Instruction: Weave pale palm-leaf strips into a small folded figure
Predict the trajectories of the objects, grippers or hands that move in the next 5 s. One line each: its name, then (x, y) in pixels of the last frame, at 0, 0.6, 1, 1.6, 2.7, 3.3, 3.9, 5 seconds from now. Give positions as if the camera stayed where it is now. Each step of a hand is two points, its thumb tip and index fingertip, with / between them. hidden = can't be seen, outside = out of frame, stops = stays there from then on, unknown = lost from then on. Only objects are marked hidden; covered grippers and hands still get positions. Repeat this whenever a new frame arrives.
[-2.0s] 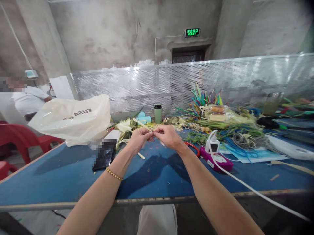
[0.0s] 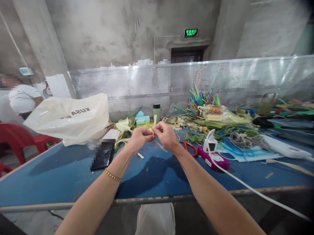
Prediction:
left hand: (157, 137)/(153, 137) (156, 136)/(155, 133) (155, 136)/(155, 134) (151, 136)/(153, 134) (153, 136)/(153, 137) (154, 138)/(154, 139) (156, 137)/(156, 137) (152, 132)/(150, 130)

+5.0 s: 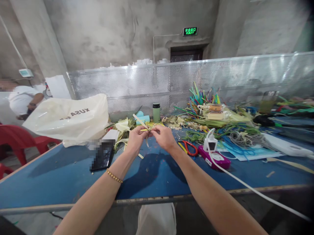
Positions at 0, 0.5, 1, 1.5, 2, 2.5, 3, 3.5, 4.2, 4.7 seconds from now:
left hand: (151, 132)/(150, 129) (153, 132)/(150, 135) (152, 131)/(148, 134) (151, 130)/(149, 134) (155, 133)/(155, 133) stops
right hand: (151, 132)/(150, 133) (152, 132)/(152, 135) (151, 132)/(152, 135) (151, 131)/(153, 135) (153, 125)/(157, 129) (152, 126)/(158, 132) (154, 127)/(158, 132) stops

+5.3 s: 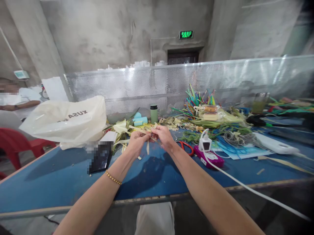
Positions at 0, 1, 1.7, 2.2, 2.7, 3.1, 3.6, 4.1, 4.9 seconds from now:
left hand: (155, 135)/(154, 136) (150, 133)/(148, 140) (147, 134)/(147, 132) (146, 136)/(153, 127) (148, 136)/(153, 126) (150, 131)/(152, 128) (148, 127)/(145, 134) (145, 129)/(144, 133) (146, 133)/(147, 128)

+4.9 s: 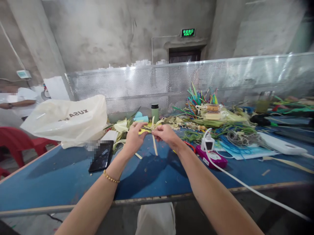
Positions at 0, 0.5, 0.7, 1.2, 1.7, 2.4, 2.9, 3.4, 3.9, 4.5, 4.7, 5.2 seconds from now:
left hand: (147, 132)/(148, 127) (147, 130)/(146, 133) (148, 132)/(146, 134) (149, 135)/(147, 137) (148, 134)/(147, 135) (150, 133)/(148, 135) (150, 132)/(148, 134) (148, 134)/(146, 137) (149, 131)/(148, 134) (150, 131)/(148, 132) (150, 132)/(148, 131) (152, 133)/(150, 132)
right hand: (151, 133)/(155, 137) (150, 129)/(150, 129) (147, 134)/(145, 130) (150, 131)/(148, 133) (150, 130)/(148, 131) (149, 130)/(150, 134) (148, 129)/(150, 132) (148, 133)/(149, 133) (150, 127)/(153, 132) (150, 130)/(150, 135) stops

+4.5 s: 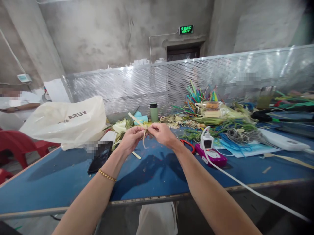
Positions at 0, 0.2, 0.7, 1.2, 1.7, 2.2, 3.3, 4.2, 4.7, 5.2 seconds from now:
pale woven palm-leaf strips: (146, 129) (145, 129) (147, 131) (149, 133) (151, 135) (149, 132) (150, 133) (153, 135) (153, 139) (154, 141)
left hand: (147, 131)/(146, 132) (148, 131)/(146, 130) (150, 133)/(148, 132) (151, 134)/(150, 135) (153, 136)/(151, 138) (151, 135)/(149, 138) (152, 133)/(152, 136) (155, 138)/(153, 137) (156, 143)/(154, 146) (157, 144)/(155, 147)
right hand: (148, 129)/(148, 134) (147, 131)/(148, 133) (149, 133)/(149, 135) (150, 124)/(151, 128) (154, 119)/(155, 129) (149, 126)/(153, 132) (157, 118)/(157, 120) (156, 121)/(162, 128) (147, 132)/(148, 134) (151, 133)/(152, 133)

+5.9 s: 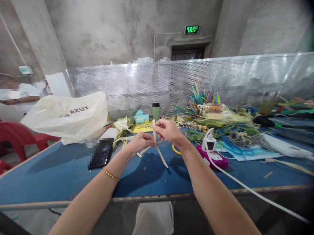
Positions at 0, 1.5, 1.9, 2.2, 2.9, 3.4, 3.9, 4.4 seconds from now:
pale woven palm-leaf strips: (156, 140) (154, 136) (154, 136) (154, 136) (153, 138) (151, 134) (146, 133) (146, 133)
left hand: (158, 144)/(157, 146) (158, 137)/(157, 141) (154, 138)/(155, 142) (157, 137)/(155, 142) (155, 142)/(156, 143) (153, 138)/(152, 141) (149, 135)/(151, 134) (148, 130)/(151, 133)
right hand: (153, 128)/(156, 130) (157, 134)/(153, 132) (155, 134)/(153, 133) (153, 131)/(155, 134) (154, 127)/(155, 130) (151, 129)/(152, 132) (150, 134)/(148, 134) (149, 135)/(148, 135)

